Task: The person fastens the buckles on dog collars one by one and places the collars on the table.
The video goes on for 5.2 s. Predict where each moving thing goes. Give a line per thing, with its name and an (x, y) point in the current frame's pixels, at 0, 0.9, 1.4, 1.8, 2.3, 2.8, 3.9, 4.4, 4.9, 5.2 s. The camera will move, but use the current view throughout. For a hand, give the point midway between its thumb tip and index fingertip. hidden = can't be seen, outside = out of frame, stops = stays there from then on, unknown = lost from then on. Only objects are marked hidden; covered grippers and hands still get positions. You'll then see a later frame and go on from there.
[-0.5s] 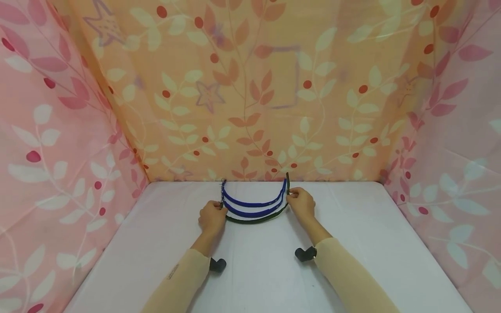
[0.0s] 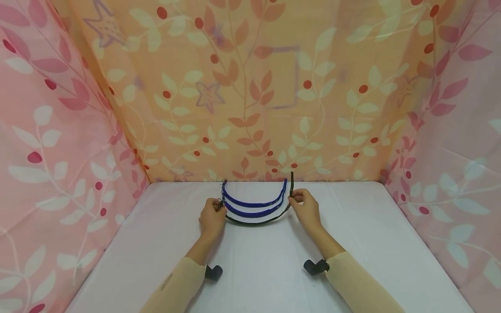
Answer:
dark green dog collar: (258, 224) (264, 235) (269, 250) (269, 250) (271, 251) (273, 251) (274, 248) (275, 264) (275, 260) (272, 252)
left hand: (220, 206) (222, 198) (236, 208) (242, 216) (252, 228) (259, 233) (259, 229) (265, 234) (259, 228) (253, 224)
right hand: (291, 196) (300, 198) (295, 209) (289, 226) (288, 233) (282, 235) (280, 229) (269, 239) (274, 237) (275, 234)

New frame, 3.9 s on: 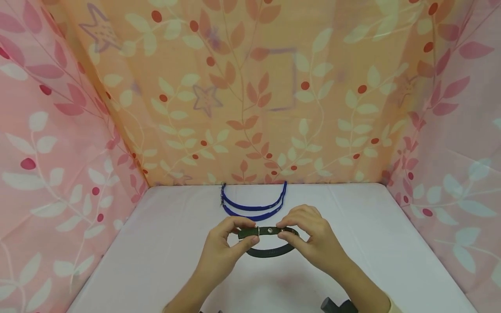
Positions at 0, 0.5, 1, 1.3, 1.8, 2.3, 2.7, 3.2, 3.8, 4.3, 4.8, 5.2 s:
dark green dog collar: (271, 253) (272, 270) (273, 266) (269, 258) (275, 270) (277, 272) (265, 268) (262, 269) (260, 272) (263, 269) (268, 268) (268, 259)
left hand: (256, 234) (262, 239) (256, 233) (249, 228) (260, 231) (272, 247) (263, 236) (261, 236) (262, 239) (261, 238) (258, 235) (248, 228)
right hand: (277, 234) (266, 244) (271, 242) (272, 239) (270, 244) (276, 237) (280, 230) (283, 232) (278, 240) (270, 240) stops

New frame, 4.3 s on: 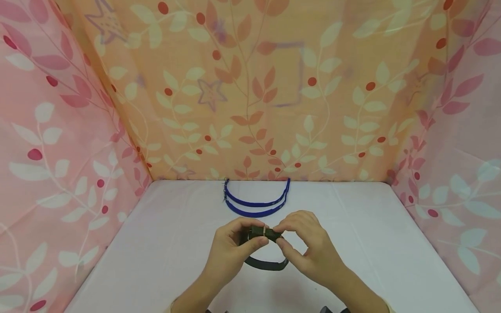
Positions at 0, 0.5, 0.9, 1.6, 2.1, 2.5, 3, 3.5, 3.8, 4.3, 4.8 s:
dark green dog collar: (267, 266) (272, 265) (272, 256) (271, 250) (266, 262) (268, 263) (271, 264) (272, 265) (272, 266) (268, 269) (268, 270)
left hand: (265, 235) (262, 232) (252, 224) (254, 223) (264, 232) (267, 235) (272, 240) (272, 239) (272, 240) (267, 233) (270, 238)
right hand: (275, 237) (276, 235) (277, 234) (281, 228) (275, 235) (277, 235) (279, 233) (279, 234) (278, 233) (277, 234) (281, 232)

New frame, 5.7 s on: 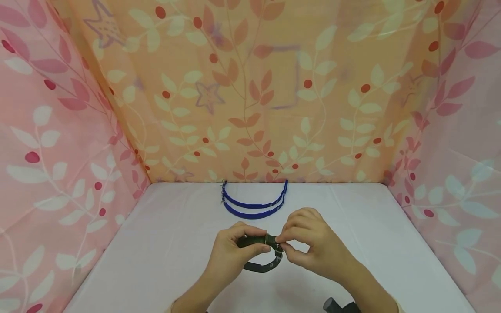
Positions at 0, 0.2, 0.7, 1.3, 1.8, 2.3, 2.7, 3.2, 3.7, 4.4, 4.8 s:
dark green dog collar: (261, 268) (261, 268) (263, 265) (261, 236) (262, 226) (270, 220) (270, 226) (262, 222) (261, 213) (260, 209) (244, 206)
left hand: (268, 244) (269, 244) (270, 244) (247, 226) (238, 220) (241, 221) (250, 227) (240, 220) (239, 213) (234, 210) (222, 209)
right hand: (280, 246) (282, 247) (278, 246) (282, 239) (287, 235) (301, 225) (297, 229) (295, 228) (291, 218) (284, 210) (265, 209)

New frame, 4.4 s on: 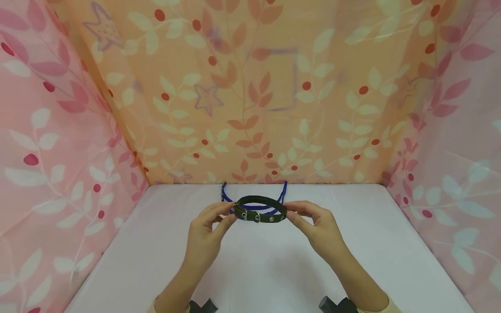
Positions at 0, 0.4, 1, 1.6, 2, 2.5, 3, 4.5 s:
dark green dog collar: (260, 210) (235, 210) (208, 217) (196, 224) (196, 228) (194, 231) (196, 234) (193, 241)
left hand: (234, 211) (221, 211) (199, 219) (187, 227) (186, 232) (182, 238) (181, 241) (205, 210)
right hand: (284, 211) (265, 210) (237, 215) (219, 225) (216, 229) (210, 232) (210, 235) (239, 213)

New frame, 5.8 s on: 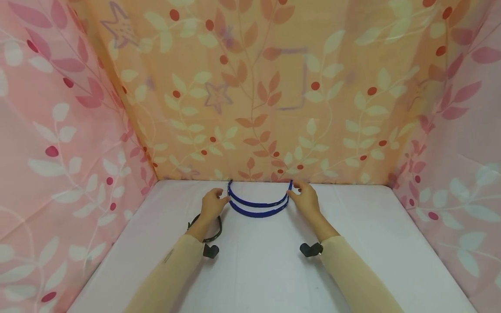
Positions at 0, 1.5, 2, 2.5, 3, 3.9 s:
blue dog collar: (259, 215) (260, 215) (261, 219) (262, 218) (266, 221) (279, 248)
left hand: (224, 195) (227, 197) (229, 194) (227, 192) (225, 195) (245, 212)
right hand: (290, 188) (290, 198) (289, 195) (292, 193) (299, 194) (302, 211)

